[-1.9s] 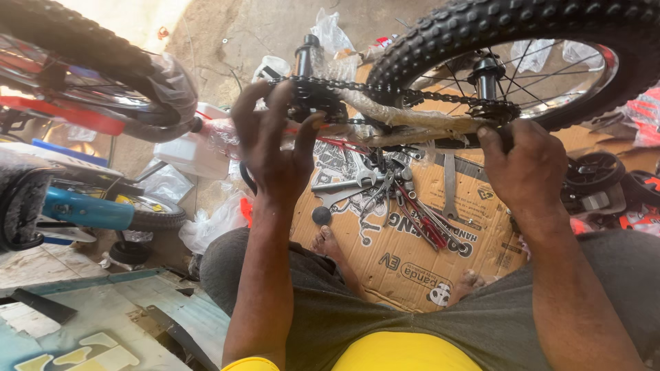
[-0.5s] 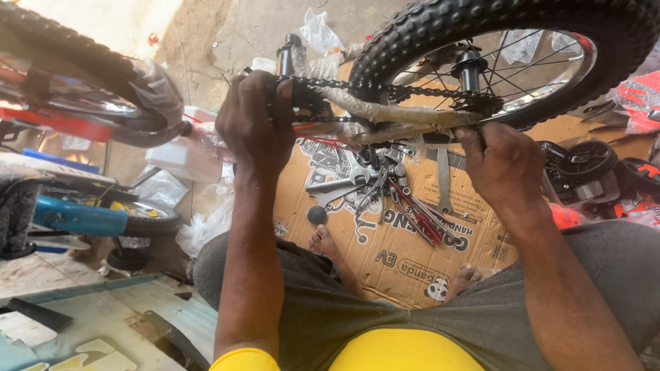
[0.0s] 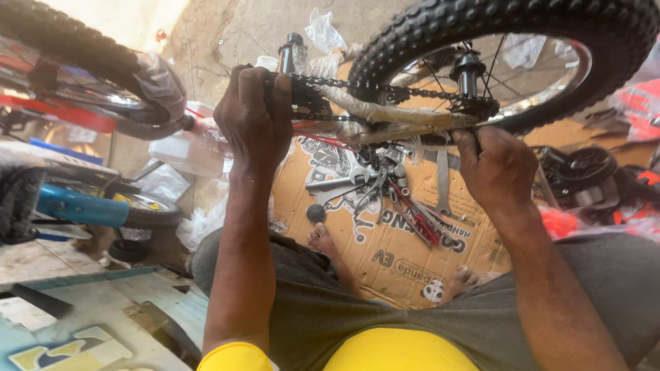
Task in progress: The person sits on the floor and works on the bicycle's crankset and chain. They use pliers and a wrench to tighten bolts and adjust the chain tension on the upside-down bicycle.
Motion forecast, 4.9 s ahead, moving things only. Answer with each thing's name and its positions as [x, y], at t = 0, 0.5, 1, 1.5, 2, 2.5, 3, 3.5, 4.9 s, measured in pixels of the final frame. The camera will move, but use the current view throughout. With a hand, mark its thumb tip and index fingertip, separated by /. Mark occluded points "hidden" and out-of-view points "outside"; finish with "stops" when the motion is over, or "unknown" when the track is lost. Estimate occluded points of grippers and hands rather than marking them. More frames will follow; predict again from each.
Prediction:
red children's bicycle: [322, 107] [321, 110] [317, 111] [311, 107] [300, 109] [304, 112] [313, 108] [317, 109] [329, 109]
left hand: [284, 71]/[272, 82] [219, 97]/[232, 116] [333, 124]/[361, 132] [336, 120]/[346, 118] [396, 57]/outside [393, 60]/[394, 13] [208, 58]/[206, 52] [251, 58]/[276, 81] [291, 58]/[286, 73]
right hand: [459, 132]/[478, 150] [470, 128]/[485, 152] [462, 128]/[479, 147] [582, 19]/outside [524, 32]/outside [525, 44]/outside [532, 46]/outside [347, 159]/[351, 152] [348, 115]/[344, 110]

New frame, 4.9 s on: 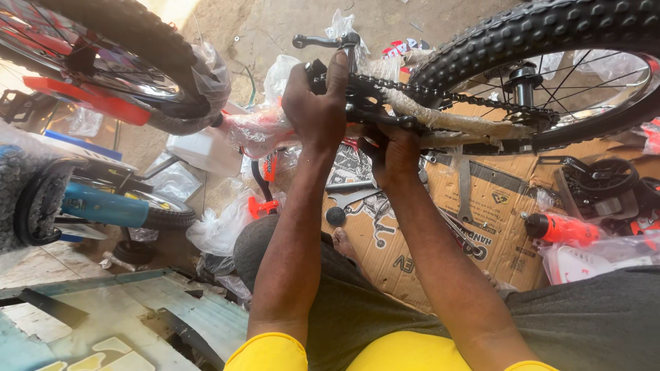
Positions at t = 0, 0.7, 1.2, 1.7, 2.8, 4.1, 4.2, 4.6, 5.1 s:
red children's bicycle: [366, 111] [358, 108] stops
left hand: [341, 57]/[328, 72] [374, 123]/[366, 115] [374, 114]/[367, 105] [379, 112]/[374, 107] [340, 57]/[342, 60] [323, 44]/[348, 60] [321, 52]/[338, 54] [334, 67]/[340, 57] [343, 59]/[338, 61]
right hand: [381, 118]/[376, 113] [387, 120]/[382, 124] [385, 120]/[383, 119] [395, 132]/[381, 114] [347, 110]/[336, 116] [347, 123]/[345, 120] [353, 124]/[347, 123] [355, 112]/[344, 115] [358, 115]/[344, 116]

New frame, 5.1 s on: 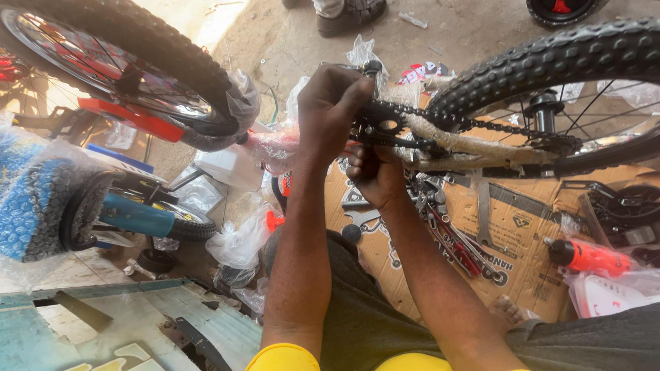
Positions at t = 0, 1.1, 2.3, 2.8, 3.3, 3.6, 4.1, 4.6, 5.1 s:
left hand: [364, 84]/[359, 86] [361, 109]/[359, 96] [367, 97]/[362, 83] [364, 105]/[369, 95] [366, 105]/[370, 96] [376, 100]/[372, 88] [374, 91]/[360, 90] [316, 88]/[319, 93] [389, 168]/[393, 151]
right hand: [376, 136]/[363, 136] [371, 143]/[360, 143] [375, 145]/[366, 138] [374, 144]/[361, 140] [377, 144]/[367, 136] [375, 143]/[364, 138] [374, 142]/[361, 141] [375, 141]/[364, 148] [385, 202]/[382, 212]

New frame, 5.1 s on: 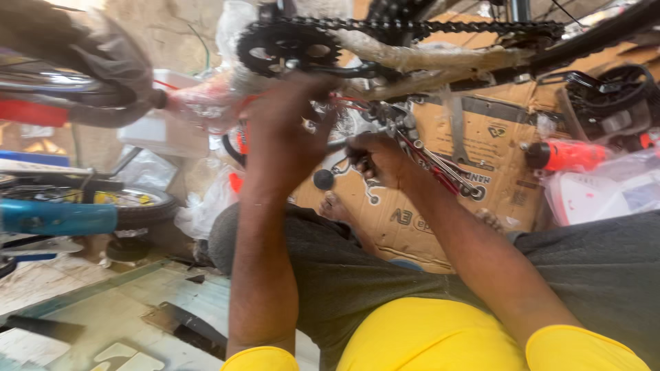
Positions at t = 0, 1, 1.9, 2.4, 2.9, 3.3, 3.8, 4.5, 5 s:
red children's bicycle: [309, 62] [306, 66] [332, 55] [335, 55] [339, 53] [337, 50] [337, 49] [333, 49] [331, 51]
metal pliers: hidden [394, 145] [440, 54] outside outside outside outside [320, 90] [295, 93]
left hand: [337, 106]/[337, 84] [191, 7]/outside [323, 35]/outside [335, 18]/outside [334, 15]/outside [334, 13]/outside [335, 10]/outside outside [287, 5]/[296, 6]
right hand: [350, 140]/[350, 151] [370, 151]/[396, 121] [491, 99]/[489, 106] [443, 16]/outside [452, 7]/outside [435, 5]/[460, 11] outside/[457, 13] [367, 110]/[327, 122] [355, 172]/[303, 136]

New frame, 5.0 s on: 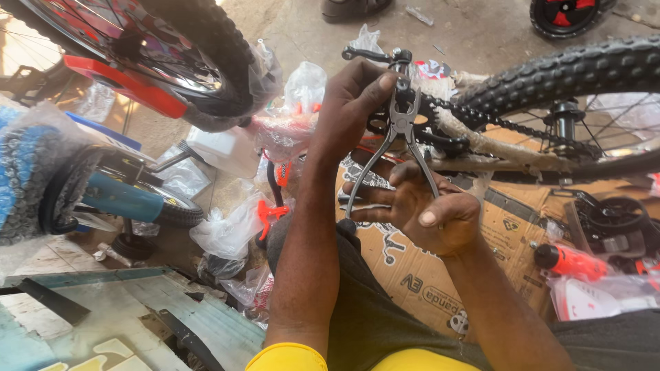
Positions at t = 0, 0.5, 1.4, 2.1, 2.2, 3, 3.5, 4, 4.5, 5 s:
red children's bicycle: [404, 122] [404, 122] [401, 121] [388, 121] [387, 120] [397, 122] [398, 122] [403, 123] [410, 122] [410, 123]
metal pliers: [398, 144] [401, 138] [384, 164] [403, 170] [407, 170] [406, 173] [411, 169] [398, 171] stops
left hand: [391, 81]/[392, 83] [388, 86]/[388, 88] [371, 76]/[379, 80] [360, 120]/[369, 129] [361, 122]/[369, 130] [363, 122]/[380, 125] [376, 142]/[380, 130] [374, 132]/[381, 119] [372, 140]/[382, 125] [370, 139]/[383, 127]
right hand: [428, 219]/[396, 178] [434, 200]/[402, 171] [398, 228]/[370, 211] [413, 197]/[413, 190] [414, 195]/[415, 189] [405, 194]/[404, 188] [412, 187]/[414, 180] [389, 194]/[393, 173] [375, 197]/[381, 180] [381, 193]/[382, 179]

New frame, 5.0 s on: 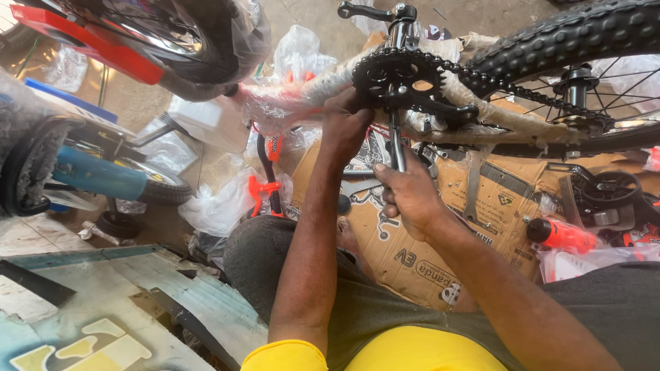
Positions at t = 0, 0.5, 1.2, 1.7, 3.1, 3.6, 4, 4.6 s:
red children's bicycle: [408, 93] [402, 92] [403, 93] [386, 93] [376, 89] [374, 90] [378, 98] [391, 74]
metal pliers: [397, 142] [380, 155] [383, 184] [403, 227] stops
left hand: [366, 111]/[379, 97] [359, 103]/[371, 91] [365, 119]/[365, 121] [451, 122]/[443, 140] [282, 91]/[313, 93] [287, 76]/[296, 87] [361, 129]/[365, 134] [361, 91]/[353, 76]
right hand: [377, 167]/[378, 153] [371, 183]/[378, 155] [376, 203]/[382, 187] [428, 183]/[432, 170] [510, 158]/[514, 152] [448, 197]/[449, 183] [364, 201]/[358, 193] [353, 207]/[340, 191]

